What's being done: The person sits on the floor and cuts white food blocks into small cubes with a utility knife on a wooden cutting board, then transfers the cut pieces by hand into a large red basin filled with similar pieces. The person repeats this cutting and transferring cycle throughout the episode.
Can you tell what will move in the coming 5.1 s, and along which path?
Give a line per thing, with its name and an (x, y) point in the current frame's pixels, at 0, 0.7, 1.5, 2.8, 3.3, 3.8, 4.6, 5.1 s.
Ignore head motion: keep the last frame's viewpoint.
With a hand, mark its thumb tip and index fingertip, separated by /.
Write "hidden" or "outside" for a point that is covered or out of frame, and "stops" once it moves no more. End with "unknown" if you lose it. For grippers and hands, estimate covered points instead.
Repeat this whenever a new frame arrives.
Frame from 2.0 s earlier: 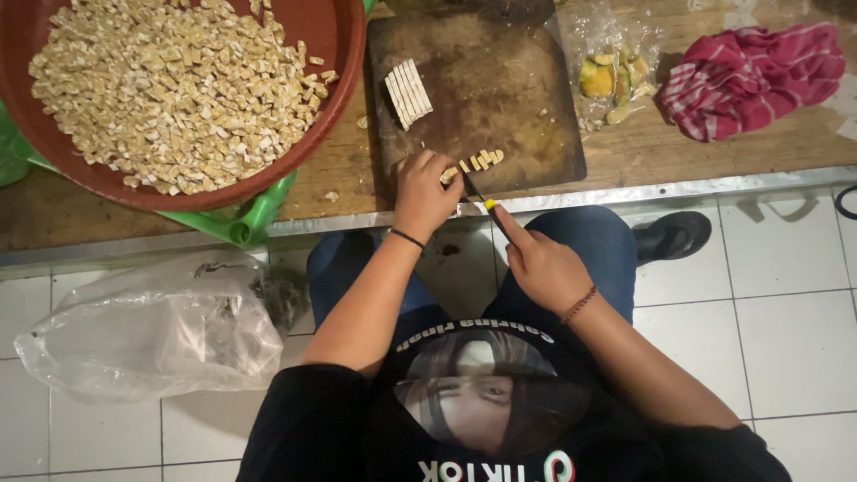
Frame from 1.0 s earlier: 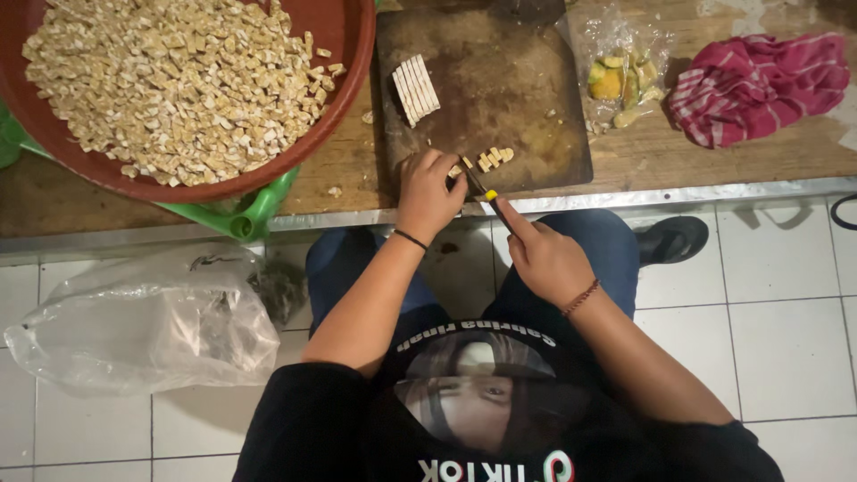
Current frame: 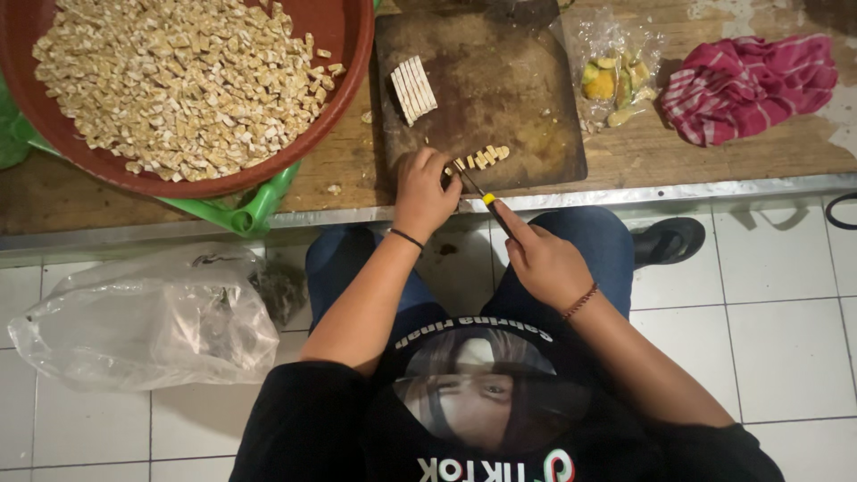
yellow and black utility knife: (489, 198) (485, 196) (485, 205) (512, 171) (511, 173) (528, 156) (534, 146) (535, 146)
bunch of diced tempeh pieces: (477, 159) (481, 162) (481, 160) (467, 163) (475, 158) (476, 118) outside hidden
left hand: (455, 176)/(449, 160) (459, 178)/(452, 165) (452, 178)/(445, 164) (460, 183)/(448, 148) (484, 162)/(482, 150) (493, 116)/(481, 117) outside (240, 13)/outside
right hand: (511, 244)/(499, 201) (508, 238)/(497, 197) (508, 249)/(495, 205) (524, 220)/(522, 179) (522, 219)/(524, 180) (539, 203)/(541, 160) (544, 190)/(546, 148) (544, 193)/(550, 150)

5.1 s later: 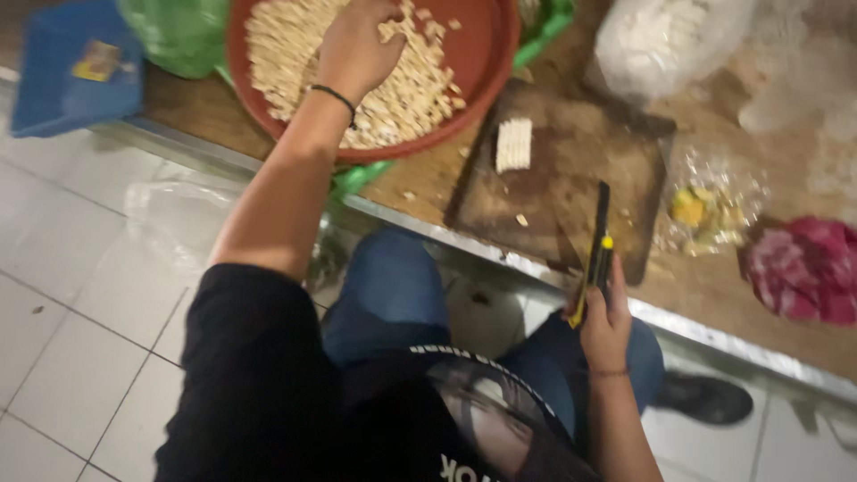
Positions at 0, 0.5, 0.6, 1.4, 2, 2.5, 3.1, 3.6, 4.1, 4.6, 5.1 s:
yellow and black utility knife: (603, 245) (598, 249) (597, 249) (589, 251) (587, 250) (586, 247) (582, 250) (552, 279) stops
long pale tempeh slice: (502, 147) (502, 147) (502, 147) (495, 149) (487, 150) (511, 173) (524, 222) (526, 228) stops
left hand: (403, 36)/(400, 17) (515, 227)/(520, 222) (511, 216)/(514, 212) (495, 143)/(484, 141) (486, 139)/(484, 144) (499, 171)/(500, 167) (529, 230)/(530, 220) (531, 238)/(531, 228) stops
right hand: (592, 292)/(615, 255) (586, 297)/(611, 259) (586, 297)/(609, 259) (578, 297)/(600, 261) (575, 296)/(596, 260) (573, 293)/(594, 257) (571, 296)/(590, 260) (548, 329)/(560, 289) stops

